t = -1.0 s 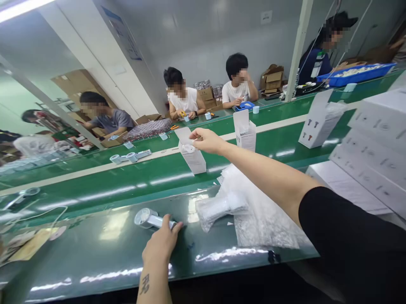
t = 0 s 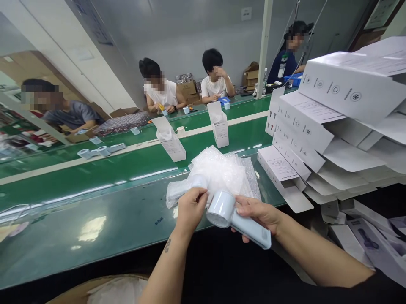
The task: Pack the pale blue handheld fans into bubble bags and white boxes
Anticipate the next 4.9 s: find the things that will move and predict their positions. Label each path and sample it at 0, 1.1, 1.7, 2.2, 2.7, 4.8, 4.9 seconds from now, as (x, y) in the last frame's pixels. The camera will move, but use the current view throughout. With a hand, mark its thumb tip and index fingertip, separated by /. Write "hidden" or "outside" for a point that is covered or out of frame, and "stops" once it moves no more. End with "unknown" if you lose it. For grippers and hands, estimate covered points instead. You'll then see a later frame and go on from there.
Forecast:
pale blue handheld fan: (236, 219) (237, 192) (241, 191) (212, 151) (167, 121) hidden hidden
clear bubble bag: (206, 179) (214, 170) (202, 175) (205, 154) (168, 120) hidden hidden
left hand: (205, 194)/(208, 195) (211, 171)/(210, 169) (239, 191)/(246, 188) (200, 141)/(198, 133) (188, 132)/(174, 115) (158, 151)/(158, 143) (158, 154)/(158, 149)
right hand: (238, 211)/(224, 202) (234, 186)/(231, 181) (231, 179)/(233, 173) (210, 148)/(212, 148) (167, 102)/(164, 109) (166, 152)/(158, 149) (167, 152)/(157, 148)

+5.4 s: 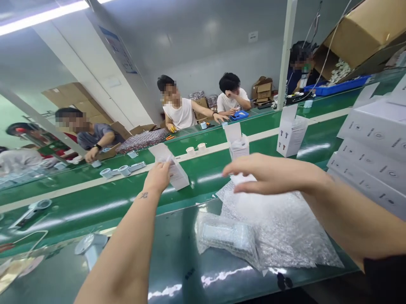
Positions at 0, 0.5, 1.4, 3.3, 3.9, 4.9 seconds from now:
white fan box: (174, 171) (212, 169) stops
pale blue handheld fan: (91, 249) (105, 251) outside (270, 129) (100, 182) (131, 221)
clear bubble bag: hidden hidden (286, 209) (252, 145) (113, 161) (149, 197)
left hand: (170, 172)/(172, 167) (128, 231)/(121, 241) (309, 230)/(314, 229) (267, 135)/(243, 128) (117, 166)/(97, 159) (144, 211)/(156, 195)
right hand: (238, 190)/(223, 179) (275, 271)/(264, 265) outside/(332, 228) unknown

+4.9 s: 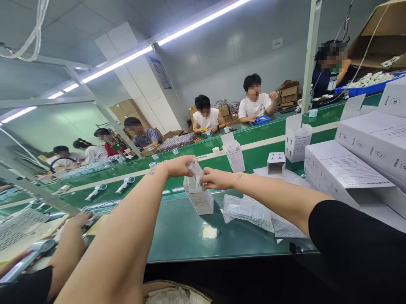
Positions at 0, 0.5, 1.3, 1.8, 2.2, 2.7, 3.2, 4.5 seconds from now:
white fan box: (200, 195) (202, 179) (203, 159) stops
white fan box: (276, 164) (267, 162) (252, 159) (226, 202) (228, 209) (228, 197) (175, 168) (203, 165)
bubble-wrapped blue fan: (247, 212) (247, 212) (252, 210) (184, 210) (213, 188) (202, 190) hidden hidden
left hand: (194, 178)/(199, 171) (196, 188)/(191, 190) (237, 213)/(239, 197) (175, 214)/(166, 205) (190, 191)/(200, 183) (225, 210)/(216, 201) (172, 169)/(168, 169) (241, 217)/(245, 207)
right hand: (204, 191)/(200, 188) (259, 163)/(263, 146) (281, 157)/(290, 143) (211, 174)/(201, 169) (220, 188)/(208, 182) (245, 183)/(244, 176) (248, 225)/(245, 208) (271, 199)/(268, 201)

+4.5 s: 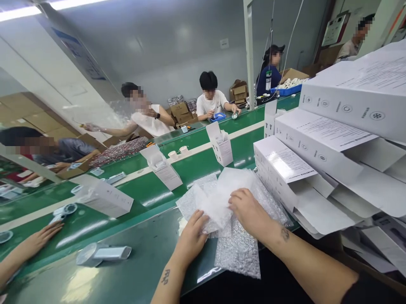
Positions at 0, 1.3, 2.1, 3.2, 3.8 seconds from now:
pale blue handheld fan: (101, 254) (101, 254) (97, 270) (239, 259) (244, 257)
clear bubble bag: hidden hidden hidden (206, 211) (202, 229)
left hand: (204, 233)/(209, 218) (223, 210)/(212, 198) (110, 258)/(102, 262) (215, 236)/(213, 239) (214, 254)/(218, 246)
right hand: (231, 205)/(228, 207) (234, 242)/(231, 204) outside (238, 253)/(223, 241) (233, 238)/(232, 229)

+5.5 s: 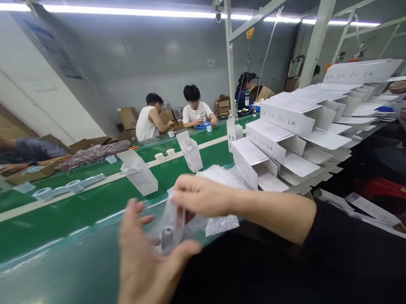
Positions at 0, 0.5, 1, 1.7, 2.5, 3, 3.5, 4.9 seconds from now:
white fan box: (251, 163) (247, 163) (147, 236) (137, 248) (90, 193) (101, 199) stops
pale blue handheld fan: (170, 230) (130, 225) (54, 231) (124, 221) hidden hidden hidden hidden
clear bubble bag: (174, 221) (127, 227) (37, 237) (124, 224) hidden hidden hidden hidden
left hand: (180, 229)/(148, 200) (103, 243)/(106, 234) outside (122, 234)/(121, 223) (93, 190)/(86, 193) (78, 217)/(71, 219) outside outside
right hand: (170, 203)/(177, 208) (252, 172)/(256, 175) (156, 214)/(156, 222) (142, 249)/(128, 231) (218, 218)/(215, 200) (213, 221)/(213, 203) (215, 299)/(199, 278) outside

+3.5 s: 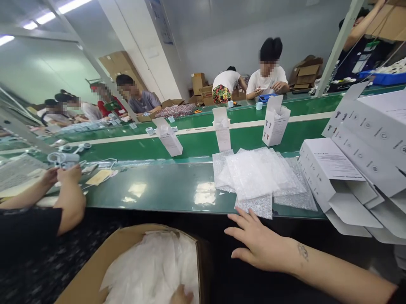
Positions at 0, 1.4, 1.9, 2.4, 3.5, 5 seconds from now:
clear bubble bag: hidden outside (202, 271) (194, 296) (230, 282) (218, 284)
left hand: (187, 279)/(184, 280) (166, 296)/(161, 282) outside outside (207, 302)/outside (166, 233)/(157, 234)
right hand: (236, 256)/(226, 232) (166, 278)/(173, 269) (190, 254)/(186, 246) (183, 229)/(186, 267) (205, 218)/(210, 235) (204, 259)/(205, 227)

